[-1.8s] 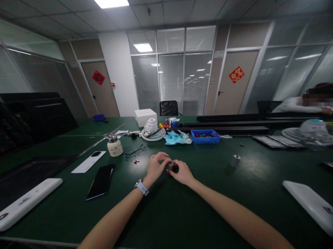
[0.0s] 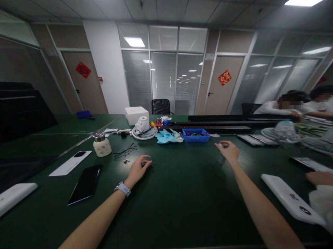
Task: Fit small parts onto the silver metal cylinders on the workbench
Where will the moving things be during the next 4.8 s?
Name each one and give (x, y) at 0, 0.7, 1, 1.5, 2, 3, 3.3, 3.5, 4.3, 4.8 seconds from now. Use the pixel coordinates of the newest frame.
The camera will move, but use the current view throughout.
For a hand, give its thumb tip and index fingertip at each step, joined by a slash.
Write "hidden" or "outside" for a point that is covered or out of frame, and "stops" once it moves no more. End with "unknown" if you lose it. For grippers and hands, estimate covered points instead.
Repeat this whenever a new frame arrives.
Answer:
silver metal cylinder: (224, 146) (218, 148) (216, 152) stops
silver metal cylinder: (222, 157) (222, 157) (222, 157) (222, 157) (222, 157) (198, 160) (170, 164) (170, 163) (169, 164) (190, 161)
left hand: (151, 162)/(150, 158) (151, 161)/(150, 158) (145, 159)/(146, 158) (147, 160)/(147, 159) (152, 165)/(151, 163) (159, 163)/(158, 160) (168, 160)/(170, 157) (167, 160)/(169, 159) (156, 164)/(155, 160) (152, 159)/(152, 159)
right hand: (216, 143)/(221, 142) (213, 147)/(218, 144) (170, 160)/(170, 155) (167, 160)/(166, 160) (218, 148)/(217, 148) (196, 162)/(198, 159) (164, 168)/(165, 163) (164, 169)/(167, 165) (163, 171)/(167, 163) (189, 157)/(183, 158)

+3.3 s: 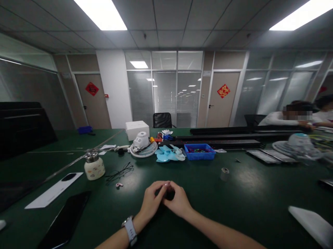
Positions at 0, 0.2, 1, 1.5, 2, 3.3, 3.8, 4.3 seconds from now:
silver metal cylinder: (170, 190) (170, 189) (167, 191) (194, 186) (233, 180) (237, 179) stops
left hand: (166, 185)/(170, 181) (165, 185)/(168, 182) (153, 190)/(153, 183) (148, 183)/(148, 182) (149, 185)/(149, 182) (149, 185)/(146, 182) stops
right hand: (162, 196)/(163, 189) (163, 197)/(165, 191) (161, 199)/(166, 188) (192, 179)/(186, 180) (224, 179)/(227, 177) (242, 172)/(239, 171) (235, 181)/(234, 173) (224, 172)/(228, 159)

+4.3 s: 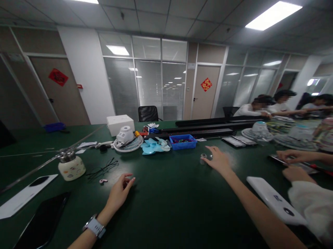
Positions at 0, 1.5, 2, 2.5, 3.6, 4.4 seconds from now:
silver metal cylinder: (203, 158) (154, 177) (153, 175) (153, 178) (220, 164) (217, 165)
left hand: (136, 179)/(133, 175) (139, 179)/(140, 179) unknown
right hand: (204, 158)/(206, 147) (151, 183)/(150, 173) (151, 182)/(150, 173) (150, 185)/(152, 173) (213, 161)/(215, 159) (143, 184)/(143, 182)

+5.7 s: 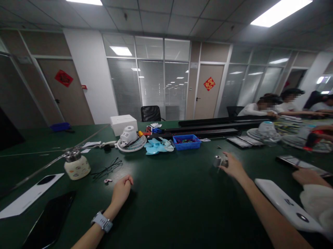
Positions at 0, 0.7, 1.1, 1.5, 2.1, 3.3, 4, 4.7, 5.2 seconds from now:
silver metal cylinder: (224, 167) (224, 167) (224, 167) (224, 167) (224, 167) (224, 167) (224, 167) (224, 167) (213, 167)
silver metal cylinder: (218, 161) (165, 172) (158, 177) (155, 177) (166, 168) hidden (215, 159) stops
small dark metal part: hidden hidden hidden hidden (143, 183) (143, 183) (174, 160) (216, 152) hidden
left hand: (129, 182)/(132, 185) (150, 177)/(151, 168) (159, 173)/(160, 172) (144, 182)/(144, 179) (131, 172)/(133, 172) (133, 174)/(135, 174) (130, 179)/(132, 185) stops
right hand: (220, 164)/(223, 153) (165, 176)/(164, 160) (154, 182)/(155, 168) (152, 185)/(154, 171) (167, 166)/(163, 166) (203, 154)/(204, 146) (176, 161)/(176, 159) (216, 152)/(217, 152) unknown

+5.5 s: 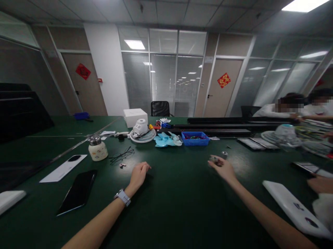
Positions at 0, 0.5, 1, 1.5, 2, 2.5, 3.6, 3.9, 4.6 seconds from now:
silver metal cylinder: (215, 160) (169, 169) (167, 168) (183, 163) (203, 157) (231, 161) stops
small dark metal part: hidden hidden hidden (152, 169) (152, 169) (152, 169) (231, 156) (229, 156) hidden
left hand: (147, 164)/(151, 169) (166, 166)/(165, 158) (155, 165)/(151, 160) (150, 161)/(149, 158) (150, 162)/(150, 160) (149, 161)/(149, 161) (149, 162)/(148, 161) stops
right hand: (209, 162)/(210, 156) (162, 174)/(162, 169) (161, 175)/(162, 166) (182, 159)/(176, 160) (197, 160)/(197, 155) (219, 161)/(231, 155) (232, 156)/(230, 156) (230, 158)/(229, 158) (223, 158)/(227, 152)

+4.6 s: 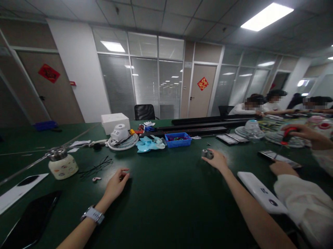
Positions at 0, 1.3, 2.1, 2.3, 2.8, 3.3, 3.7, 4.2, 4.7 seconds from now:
silver metal cylinder: (207, 154) (145, 176) (164, 166) (172, 168) (213, 162) (212, 164) stops
small dark metal part: hidden hidden (137, 178) (137, 178) (137, 178) (136, 180) (189, 157) (213, 158) hidden
left hand: (130, 173)/(129, 171) (137, 177)/(137, 176) (131, 174)/(133, 172) (132, 174)/(134, 172) (133, 175)/(134, 173) (129, 172)/(132, 173) (130, 176)/(133, 178) (131, 179)/(133, 181) (132, 180)/(133, 181)
right hand: (204, 157)/(208, 150) (142, 183)/(147, 176) (164, 157)/(158, 163) (170, 158)/(168, 166) (205, 162)/(211, 159) (137, 182)/(138, 176) (191, 160)/(190, 158) (213, 159)/(213, 159) (213, 164)/(213, 159)

